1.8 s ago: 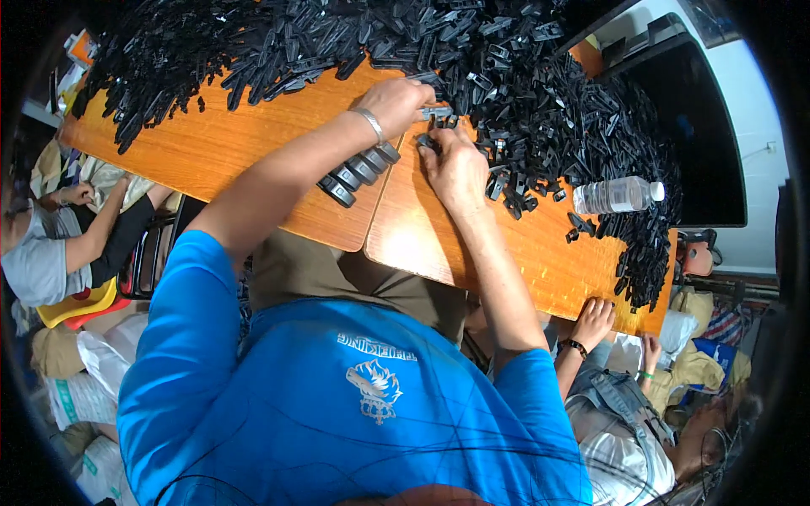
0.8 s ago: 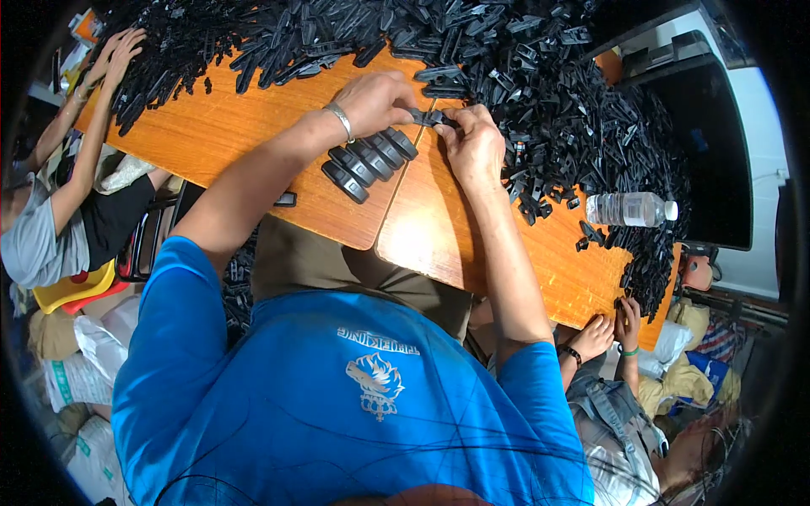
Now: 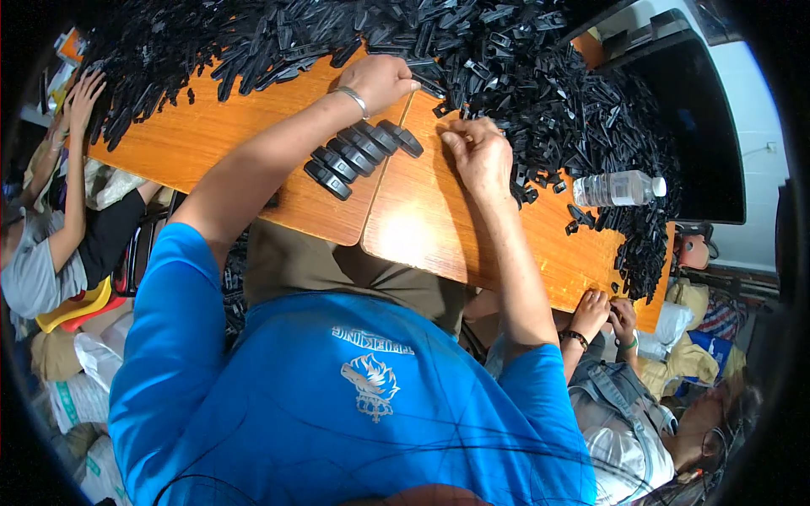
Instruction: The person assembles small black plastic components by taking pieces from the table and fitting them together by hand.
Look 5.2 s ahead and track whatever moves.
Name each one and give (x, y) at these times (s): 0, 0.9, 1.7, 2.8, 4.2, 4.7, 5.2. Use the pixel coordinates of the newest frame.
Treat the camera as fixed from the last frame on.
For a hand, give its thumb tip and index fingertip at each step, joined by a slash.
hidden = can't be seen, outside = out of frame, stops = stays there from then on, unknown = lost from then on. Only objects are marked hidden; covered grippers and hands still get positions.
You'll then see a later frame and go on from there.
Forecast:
long black clip body: (428, 86) (418, 108) (407, 113) (394, 131) stops
long black clip body: hidden (414, 68) (414, 68) (414, 68) (400, 101) stops
small black clip lever: hidden (431, 89) (431, 89) (430, 88) (422, 102) (413, 104) (449, 99)
left hand: (415, 90)/(406, 85) (398, 103)/(399, 93) (384, 112)/(381, 99) (395, 93)/(401, 78) (388, 104)/(384, 93) (390, 108)/(384, 98) (395, 102)/(387, 93)
right hand: (446, 137)/(451, 126) (438, 134)/(440, 124) (435, 132)/(446, 127) (427, 104)/(434, 92) (417, 114)/(420, 97) (402, 114)/(409, 99) (436, 105)/(451, 92)

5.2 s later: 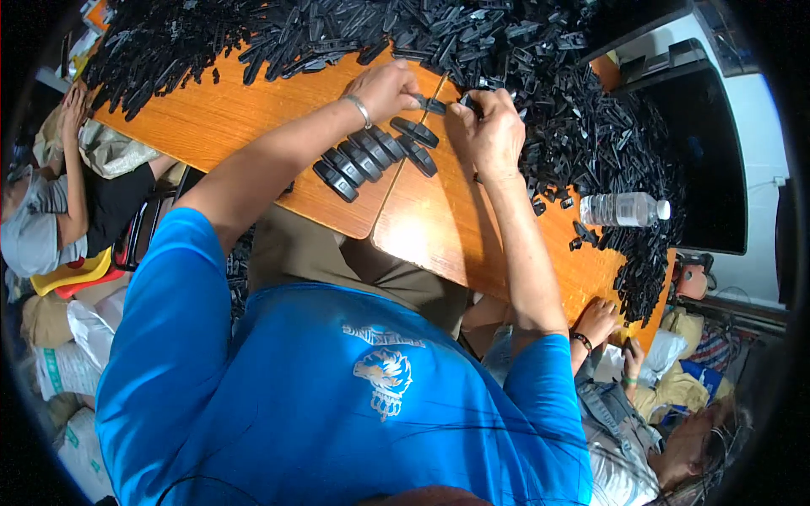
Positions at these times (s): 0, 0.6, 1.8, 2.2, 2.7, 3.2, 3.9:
row of black plastic clips: (359, 161) (359, 161) (359, 161) (359, 161) (353, 164) (304, 164) hidden
long black clip body: (416, 154) (416, 154) (416, 154) (416, 154) (374, 148) (318, 145) hidden
long black clip body: (427, 104) (426, 99) (427, 98) (429, 111) (400, 115) (341, 112) hidden
small black clip lever: (470, 105) (436, 101) (439, 101) hidden hidden hidden hidden
left hand: (416, 103)/(410, 94) (418, 107)/(411, 97) (417, 104)/(412, 94) (412, 114)/(418, 106) (339, 210)/(325, 138) (303, 205)/(302, 154) (182, 191)/(180, 175)
right hand: (457, 110)/(472, 98) (420, 110)/(432, 92) (428, 112)/(433, 94) (431, 124)/(437, 110) (392, 139)/(404, 110) (326, 143)/(334, 111) (262, 227)/(249, 200)

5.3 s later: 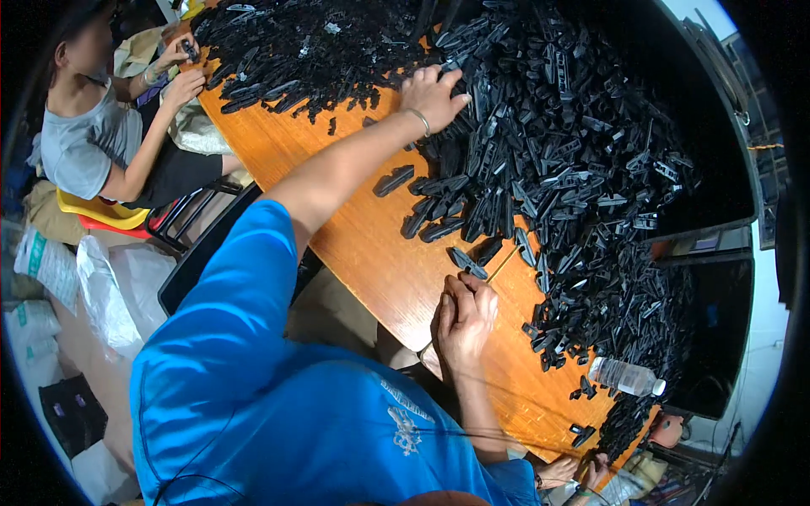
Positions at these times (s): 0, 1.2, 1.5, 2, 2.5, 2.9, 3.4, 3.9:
left hand: (467, 97)/(457, 71) (483, 125)/(481, 108) (457, 72)/(455, 65) (469, 94)/(462, 82) (471, 116)/(479, 89) (468, 156)/(484, 127) (375, 238)/(388, 199) (382, 242)/(393, 223)
right hand: (450, 296)/(453, 280) (450, 295)/(452, 279) (453, 297)/(455, 282) (451, 295)/(453, 279) (449, 293)/(451, 279) (452, 304)/(457, 292) (550, 330)/(572, 322) (530, 311)/(548, 299)

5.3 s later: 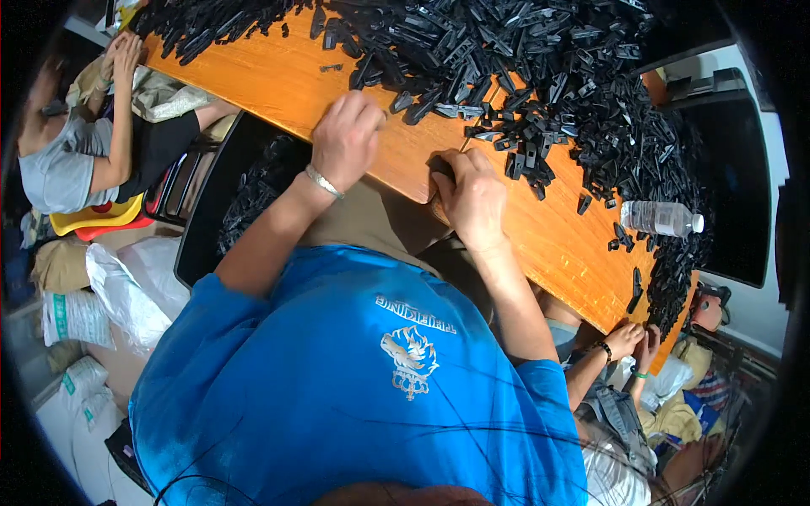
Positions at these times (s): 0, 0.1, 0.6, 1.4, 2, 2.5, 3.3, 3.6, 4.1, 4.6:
long black clip body: hidden hidden (382, 131) (378, 147) (325, 154) hidden hidden hidden hidden hidden
long black clip body: hidden hidden hidden hidden hidden (408, 103) (392, 131) (401, 157) (399, 157) (399, 165)
small black clip lever: (440, 166) (442, 166) (443, 167) (408, 149) hidden hidden hidden hidden hidden hidden
small black clip lever: hidden hidden hidden hidden hidden hidden (493, 155) (479, 185) (482, 193) (427, 166)
left hand: (379, 137)/(380, 133) (380, 139)/(386, 130) (367, 162)/(394, 133) (370, 152)/(367, 140) (308, 159)/(315, 144) (402, 113)/(406, 95) (384, 139)/(384, 126) (390, 162)/(393, 149) (385, 164)/(388, 149) (388, 170)/(388, 159)
right hand: (442, 174)/(443, 156) (439, 175)/(445, 159) (440, 178)/(447, 161) (410, 161)/(413, 142) (381, 169)/(381, 155) (482, 146)/(489, 133) (499, 164)/(497, 151) (492, 196)/(484, 180) (481, 201)/(493, 185) (429, 180)/(434, 162)

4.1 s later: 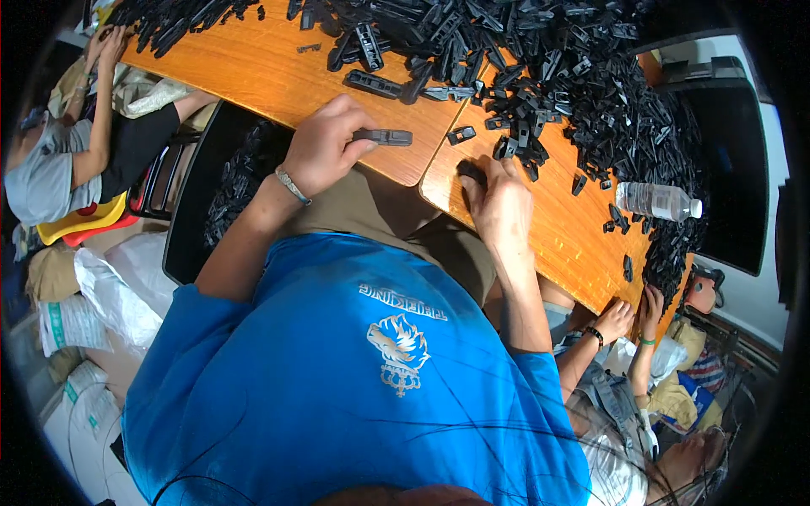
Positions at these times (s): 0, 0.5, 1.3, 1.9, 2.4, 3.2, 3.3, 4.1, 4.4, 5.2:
long black clip body: (373, 83) (373, 83) (373, 83) (369, 112) (370, 123) (378, 124) (378, 124) hidden hidden hidden
long black clip body: (416, 82) (416, 82) (416, 82) (416, 82) (416, 82) (416, 82) (416, 82) (416, 82) (417, 75) (399, 125)
small black clip lever: (471, 172) (412, 145) hidden hidden hidden hidden hidden hidden hidden hidden
small black clip lever: (461, 134) (459, 135) (456, 136) (447, 142) (403, 126) (407, 126) (408, 126) hidden hidden hidden
small black clip lever: hidden hidden hidden hidden hidden hidden hidden (504, 146) (510, 148) (453, 156)
left hand: (367, 145)/(370, 129) (370, 151)/(370, 140) (361, 105)/(374, 80) (382, 117)/(372, 80) (358, 130)/(357, 113) (371, 134)/(366, 119) (371, 134)/(366, 119) (371, 107)/(369, 87) (415, 91)/(405, 75) (381, 115)/(402, 101)
right hand: (470, 181)/(482, 164) (414, 160)/(419, 141) (471, 145)/(463, 123) (453, 157)/(453, 140) (404, 140)/(407, 121) (421, 141)/(418, 124) (421, 141)/(419, 125) (503, 157)/(515, 142) (509, 156)/(520, 137) (454, 165)/(460, 149)

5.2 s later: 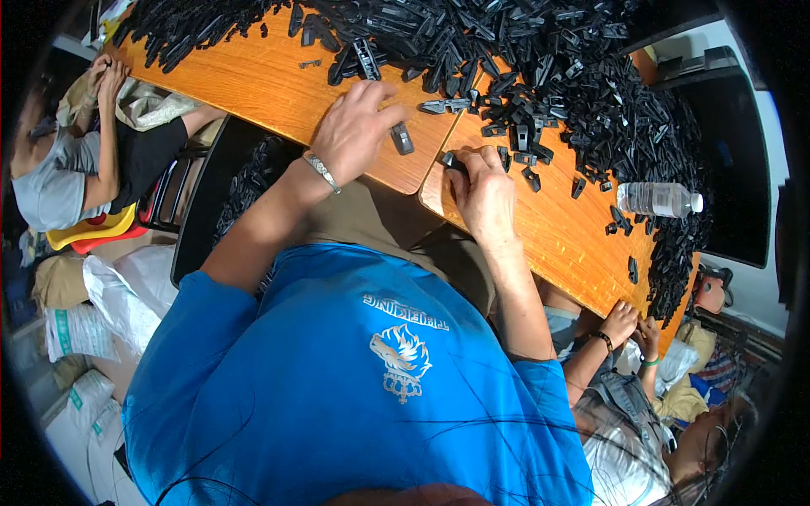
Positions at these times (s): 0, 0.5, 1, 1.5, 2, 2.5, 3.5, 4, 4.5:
long black clip body: (399, 134) (392, 137) (362, 146) hidden hidden hidden hidden hidden hidden
long black clip body: hidden hidden hidden (439, 77) (411, 130) (405, 129) hidden hidden hidden
long black clip body: (367, 59) (367, 59) (367, 59) (367, 59) (367, 59) (367, 59) (367, 65) (373, 74) (374, 111)
small black clip lever: (453, 163) (424, 140) hidden hidden hidden hidden hidden hidden hidden
small black clip lever: hidden (503, 158) (503, 158) (495, 158) (478, 171) (434, 129) hidden hidden hidden
small black clip lever: hidden hidden hidden hidden hidden hidden (491, 114) (477, 134) (459, 146)
left hand: (382, 125)/(401, 111) (384, 144)/(383, 130) (341, 151)/(340, 138) (431, 119)/(439, 94) (400, 137)/(406, 123) (395, 137)/(393, 123) (355, 71)/(377, 60) (379, 90)/(384, 63) (369, 121)/(363, 105)
right hand: (454, 172)/(459, 156) (429, 152)/(432, 132) (395, 155)/(402, 149) (495, 168)/(497, 151) (482, 175)/(487, 162) (436, 141)/(439, 123) (502, 139)/(491, 122) (470, 143)/(475, 125) (463, 159)/(469, 140)

